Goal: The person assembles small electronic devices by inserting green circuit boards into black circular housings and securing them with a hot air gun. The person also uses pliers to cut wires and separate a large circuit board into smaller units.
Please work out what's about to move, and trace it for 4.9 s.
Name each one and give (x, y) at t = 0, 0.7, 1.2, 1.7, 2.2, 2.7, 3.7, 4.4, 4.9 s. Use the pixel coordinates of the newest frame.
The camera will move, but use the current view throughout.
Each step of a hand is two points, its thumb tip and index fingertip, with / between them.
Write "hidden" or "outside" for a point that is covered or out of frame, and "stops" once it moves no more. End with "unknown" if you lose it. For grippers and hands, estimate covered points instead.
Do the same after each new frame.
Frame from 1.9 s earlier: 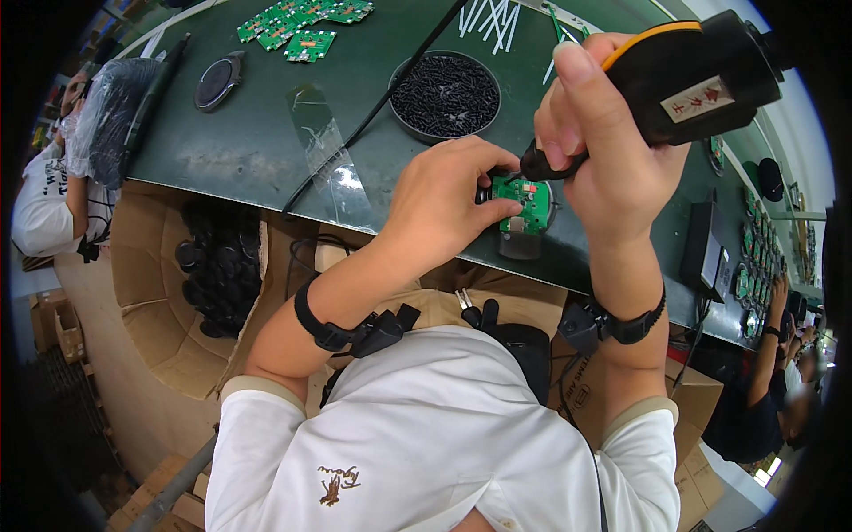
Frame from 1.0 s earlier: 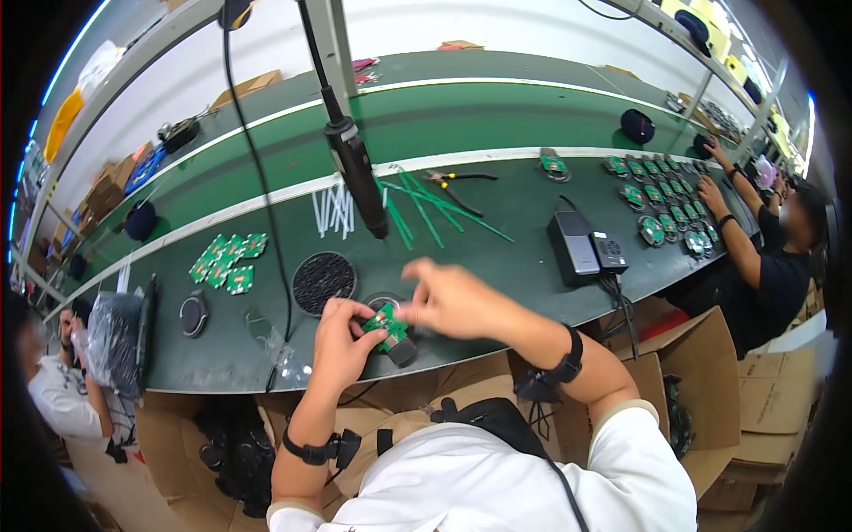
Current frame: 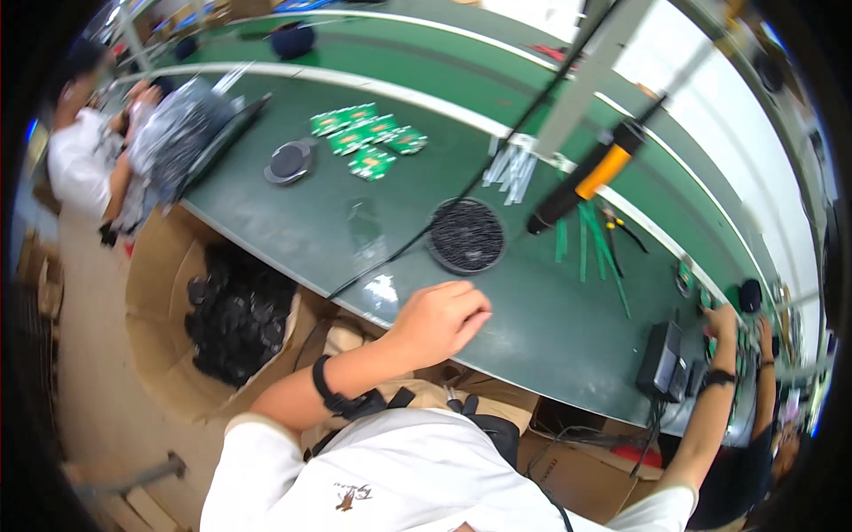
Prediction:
black circular housing: (290, 161) (333, 177) (509, 330) (507, 326) (500, 324) (492, 320) (490, 332) (500, 340) (497, 344)
green circuit board: (371, 164) (371, 164) (371, 164) (355, 157) (502, 327) (519, 334) (492, 333) hidden hidden
left hand: (484, 315)/(480, 309) (312, 187)/(314, 189) (361, 170)/(349, 145) (355, 172)/(344, 135) (488, 347)/(501, 297) (497, 357)/(512, 323) (475, 376)/(495, 328) (486, 348)/(494, 322) (487, 351)/(496, 320)
right hand: (708, 308)/(715, 308) (569, 310)/(572, 302) (529, 341)/(519, 323) (521, 322)/(537, 307) (514, 340)/(517, 321) (517, 362)/(534, 323) (508, 337)/(510, 312) (503, 346)/(508, 324) (505, 354)/(503, 330)

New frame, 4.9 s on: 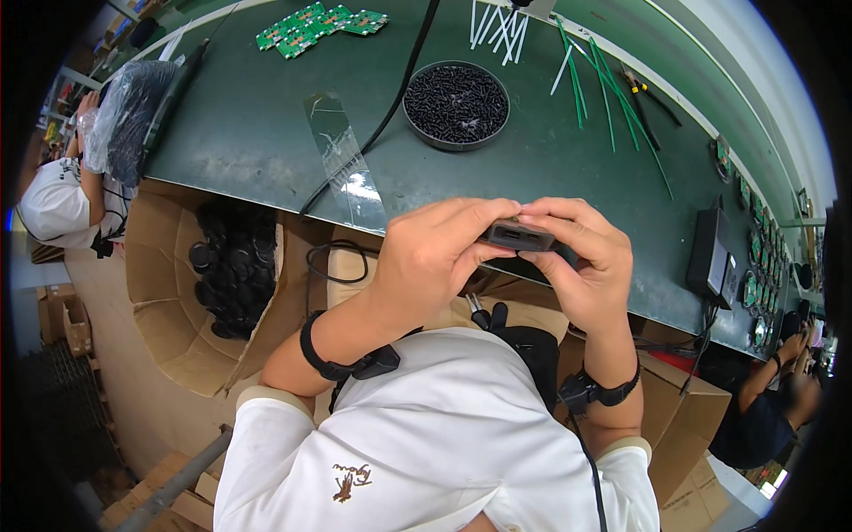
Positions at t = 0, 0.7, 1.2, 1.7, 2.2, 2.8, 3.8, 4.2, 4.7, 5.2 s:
black and orange electric screwdriver: outside outside outside outside outside (657, 58) (669, 105) (657, 106) (647, 99) (637, 96)
black circular housing: (519, 237) (517, 242) (517, 246) (507, 224) (509, 227) (506, 224) (509, 228) stops
left hand: (508, 247)/(514, 204) (500, 254)/(516, 218) (500, 261)/(515, 217) (498, 287)/(503, 233) (499, 283)/(507, 237) (460, 103)/(452, 102) (491, 209)/(501, 188) (494, 212)/(501, 188) (497, 216)/(507, 180) (505, 218)/(507, 181)
right hand: (532, 250)/(525, 217) (536, 251)/(527, 221) (534, 253)/(525, 226) (544, 254)/(528, 221) (530, 233)/(536, 196) (622, 59)/outside (609, 88)/(597, 54) (584, 85)/(571, 49) (545, 68)/(549, 43) (527, 71)/(536, 51)

